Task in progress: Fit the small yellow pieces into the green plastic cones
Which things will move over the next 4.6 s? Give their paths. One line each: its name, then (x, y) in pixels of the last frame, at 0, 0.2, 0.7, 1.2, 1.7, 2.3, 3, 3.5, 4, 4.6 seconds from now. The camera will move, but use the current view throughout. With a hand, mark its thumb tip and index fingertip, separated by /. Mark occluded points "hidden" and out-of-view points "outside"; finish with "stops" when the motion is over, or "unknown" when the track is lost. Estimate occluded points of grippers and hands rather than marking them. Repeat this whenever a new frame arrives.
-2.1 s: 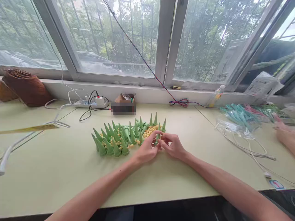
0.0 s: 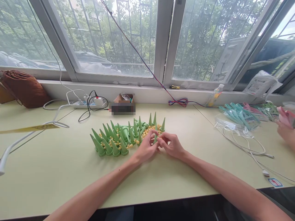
green plastic cone: (155, 139) (153, 139) (153, 140) (153, 140) (157, 138) (159, 140) (161, 139) (162, 141) stops
small yellow piece: (159, 137) (158, 136) (157, 136) (157, 137) (161, 141) (162, 143) (163, 144) stops
left hand: (162, 140)/(159, 137) (160, 140)/(159, 136) (159, 140)/(160, 136) (159, 140)/(160, 136) (163, 142)/(163, 135) (164, 144)/(164, 140) (164, 145)/(161, 142) (162, 148)/(159, 151) (161, 150)/(159, 153) (162, 147)/(162, 149)
right hand: (158, 139)/(161, 144) (159, 137)/(159, 142) (159, 137)/(160, 143) (159, 135)/(163, 144) (165, 130)/(164, 136) (164, 130)/(163, 137) (164, 130)/(163, 136) (162, 133)/(162, 139) stops

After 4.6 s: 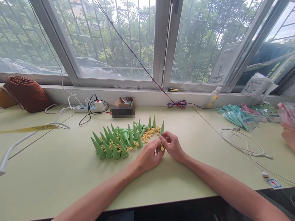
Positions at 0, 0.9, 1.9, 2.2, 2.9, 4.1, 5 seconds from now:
green plastic cone: (162, 144) (165, 136) (167, 131) stops
green plastic cone: (162, 127) (162, 127) (162, 127) (162, 127) (160, 131) (156, 139) (154, 141)
small yellow piece: (162, 149) (161, 139) hidden hidden hidden hidden hidden
left hand: (162, 150)/(161, 152) (159, 143)/(158, 146) (158, 146)/(161, 147) (158, 147)/(161, 148) (158, 146)/(162, 143) (158, 141)/(162, 136) (155, 139)/(159, 136)
right hand: (160, 137)/(162, 140) (164, 132)/(167, 135) (166, 130)/(167, 131) (164, 131)/(168, 124) (161, 134)/(162, 126) (160, 134)/(159, 131) (159, 138)/(153, 136)

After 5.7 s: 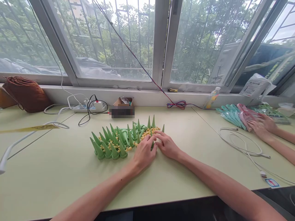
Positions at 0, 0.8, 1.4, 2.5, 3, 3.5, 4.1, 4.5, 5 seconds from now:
left hand: (155, 144)/(157, 142) (156, 146)/(158, 143) (155, 147)/(158, 141) (157, 143)/(157, 134) (157, 143)/(157, 135) (158, 143)/(157, 137) (158, 143)/(159, 140) stops
right hand: (158, 142)/(151, 138) (158, 144)/(154, 144) (158, 144)/(153, 143) (159, 141)/(156, 142) stops

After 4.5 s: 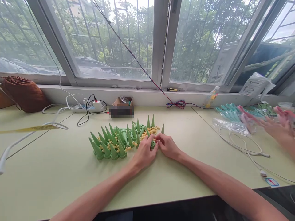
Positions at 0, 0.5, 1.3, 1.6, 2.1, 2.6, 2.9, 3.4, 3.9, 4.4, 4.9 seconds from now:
left hand: (156, 144)/(158, 141) (157, 144)/(159, 141) (157, 144)/(159, 141) (157, 144)/(159, 142) (157, 145)/(160, 141) (157, 143)/(158, 135) (157, 144)/(159, 137) (158, 144)/(160, 138) (158, 142)/(157, 139) (157, 140)/(156, 140) (157, 139)/(155, 140)
right hand: (158, 141)/(155, 142) (158, 142)/(155, 143) (158, 141)/(156, 143) (158, 141)/(156, 143) (158, 141)/(156, 142) (157, 137)/(157, 139) (158, 136)/(158, 138) (158, 136)/(158, 138) (158, 136)/(159, 137) (158, 136)/(156, 139) (158, 136)/(157, 139)

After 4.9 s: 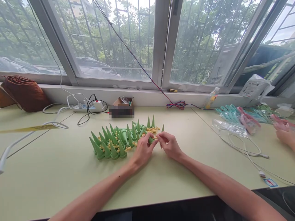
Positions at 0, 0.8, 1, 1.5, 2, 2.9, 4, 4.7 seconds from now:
left hand: (157, 140)/(155, 140) (157, 140)/(156, 138) (157, 139)/(156, 138) (156, 139)/(155, 138) (158, 142)/(155, 138) (157, 142)/(152, 130) (158, 142)/(154, 130) (158, 143)/(155, 130)

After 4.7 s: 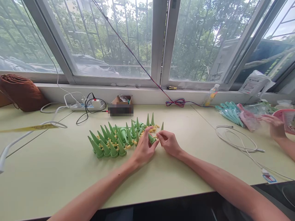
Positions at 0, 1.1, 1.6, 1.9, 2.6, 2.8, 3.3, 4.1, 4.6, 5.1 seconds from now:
left hand: (157, 141)/(154, 128) (158, 141)/(154, 130) (158, 142)/(156, 131) (158, 142)/(156, 131) (158, 142)/(156, 132) (158, 142)/(156, 133) (159, 139)/(155, 135) (156, 138)/(153, 128) (157, 140)/(155, 129) (158, 138)/(155, 131)

